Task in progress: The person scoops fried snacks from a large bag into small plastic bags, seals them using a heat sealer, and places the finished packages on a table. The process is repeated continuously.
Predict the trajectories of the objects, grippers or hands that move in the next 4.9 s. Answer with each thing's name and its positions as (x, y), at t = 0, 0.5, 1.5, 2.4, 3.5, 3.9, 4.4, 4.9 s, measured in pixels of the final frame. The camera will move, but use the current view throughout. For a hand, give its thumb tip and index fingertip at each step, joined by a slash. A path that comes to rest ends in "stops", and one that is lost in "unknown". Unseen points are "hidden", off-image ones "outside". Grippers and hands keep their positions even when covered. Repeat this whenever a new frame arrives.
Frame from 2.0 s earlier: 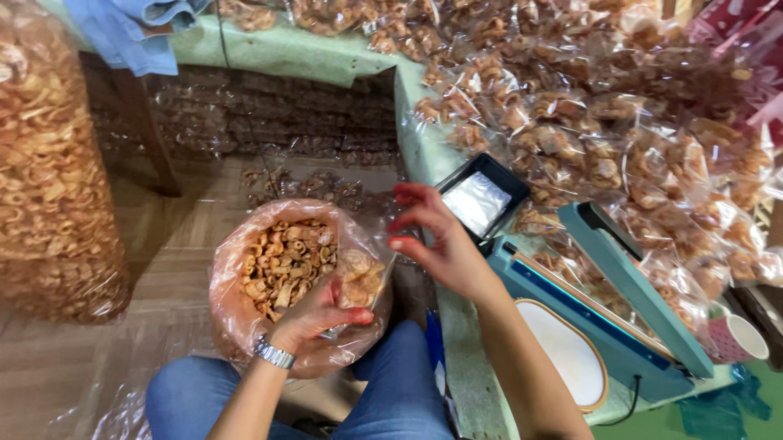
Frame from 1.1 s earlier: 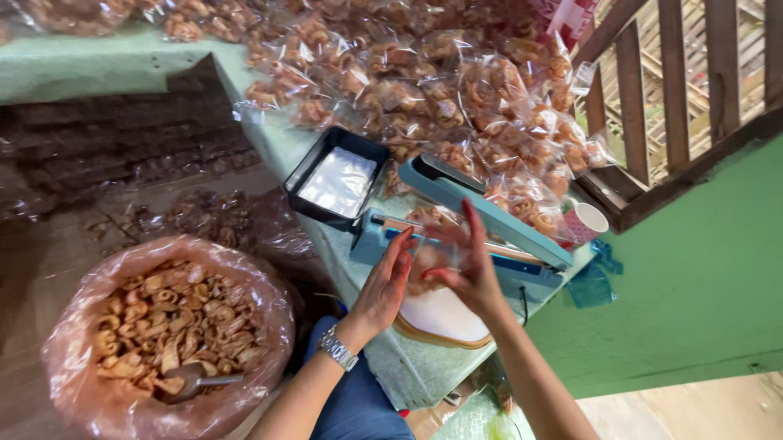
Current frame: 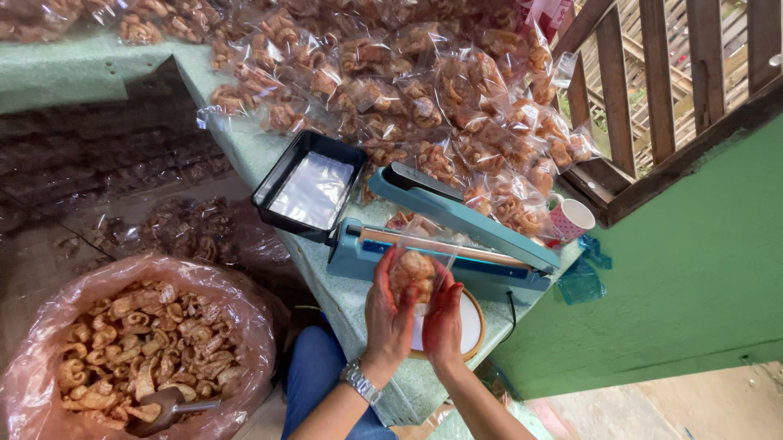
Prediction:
small clear bag filled with fried snacks: (416, 273) (421, 278) (412, 285) (414, 288) (428, 278) (427, 280) (394, 279) (319, 310)
teal heat sealer: (447, 238) (447, 238) (447, 238) (437, 240) (436, 251) (434, 251) (444, 238) (444, 238)
left hand: (414, 289)/(394, 248) (415, 260)/(419, 240) (396, 232)/(388, 227) (410, 180)/(424, 201) (441, 286)/(433, 253) (442, 283)/(432, 250) (408, 304)/(402, 262) (309, 377)/(279, 312)
right hand: (462, 285)/(425, 260) (449, 258)/(446, 250) (442, 256)/(442, 250) (398, 162)/(417, 125) (362, 200)/(372, 209) (364, 194)/(373, 202) (446, 133)/(427, 130) (330, 332)/(349, 274)

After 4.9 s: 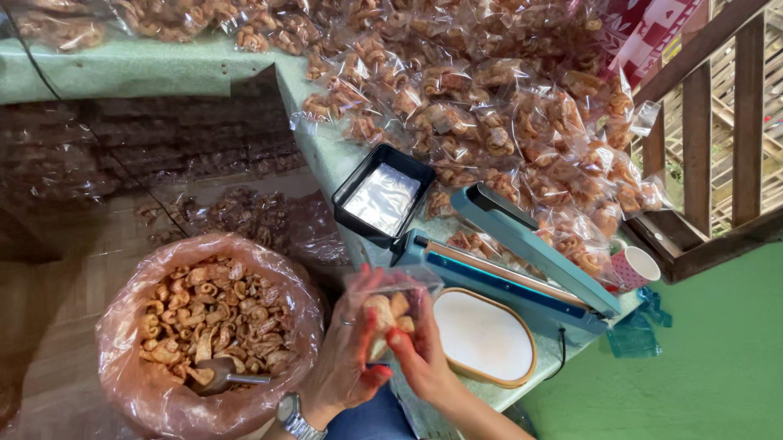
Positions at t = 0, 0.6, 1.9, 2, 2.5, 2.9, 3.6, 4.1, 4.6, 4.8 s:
small clear bag filled with fried snacks: (390, 312) (526, 155) hidden hidden hidden hidden hidden hidden hidden hidden
small empty clear plastic bag: hidden hidden (381, 192) (381, 192) (380, 195) (265, 247) (190, 343) (205, 336) (152, 359) (105, 393)
left hand: (386, 370)/(374, 306) (259, 394)/(233, 336) (251, 378)/(243, 350) (247, 383)/(240, 353) (255, 383)/(252, 356) (230, 330)/(224, 306) (143, 366)/(147, 356) (137, 371)/(149, 362) (72, 393)/(64, 393) (40, 416)/(42, 423)
right hand: (394, 334)/(415, 284) (553, 188)/(528, 180) (387, 222)/(387, 212) (387, 220)/(387, 213) (399, 184)/(403, 185) (289, 270)/(291, 257) (216, 325)/(219, 296) (260, 307)/(254, 312) (240, 355)/(243, 347) (244, 380)/(252, 373)

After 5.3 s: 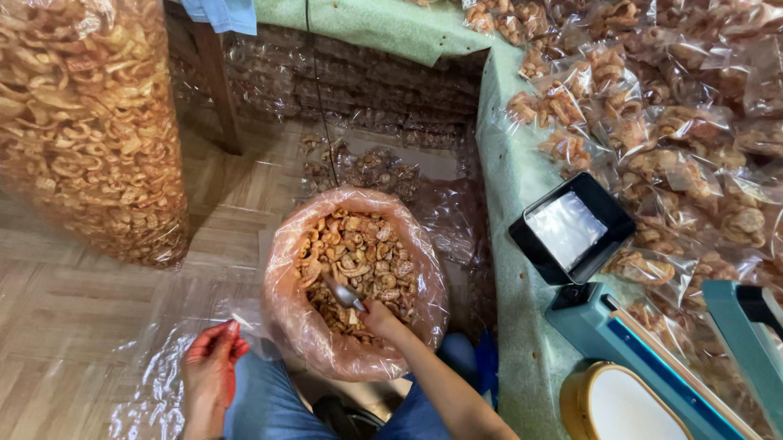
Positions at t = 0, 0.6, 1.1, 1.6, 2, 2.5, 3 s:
small empty clear plastic bag: (261, 325) (291, 335) (288, 332) (305, 329) (298, 334) (312, 330) (325, 298)
metal scoop: (344, 295) (349, 280) (374, 264) (369, 278) (386, 276) (389, 282) (377, 268)
left hand: (232, 319)/(232, 314) (266, 333)/(269, 328) (266, 335)/(268, 328) (283, 330)/(285, 321) (276, 335)/(278, 328) (290, 327)/(294, 319) (315, 288)/(317, 281)
right hand: (349, 307)/(351, 307) (339, 298)/(339, 296) (368, 276)/(366, 280) (371, 286)/(362, 291) (373, 283)/(373, 283) (374, 294)/(383, 286) (383, 303)/(385, 290)

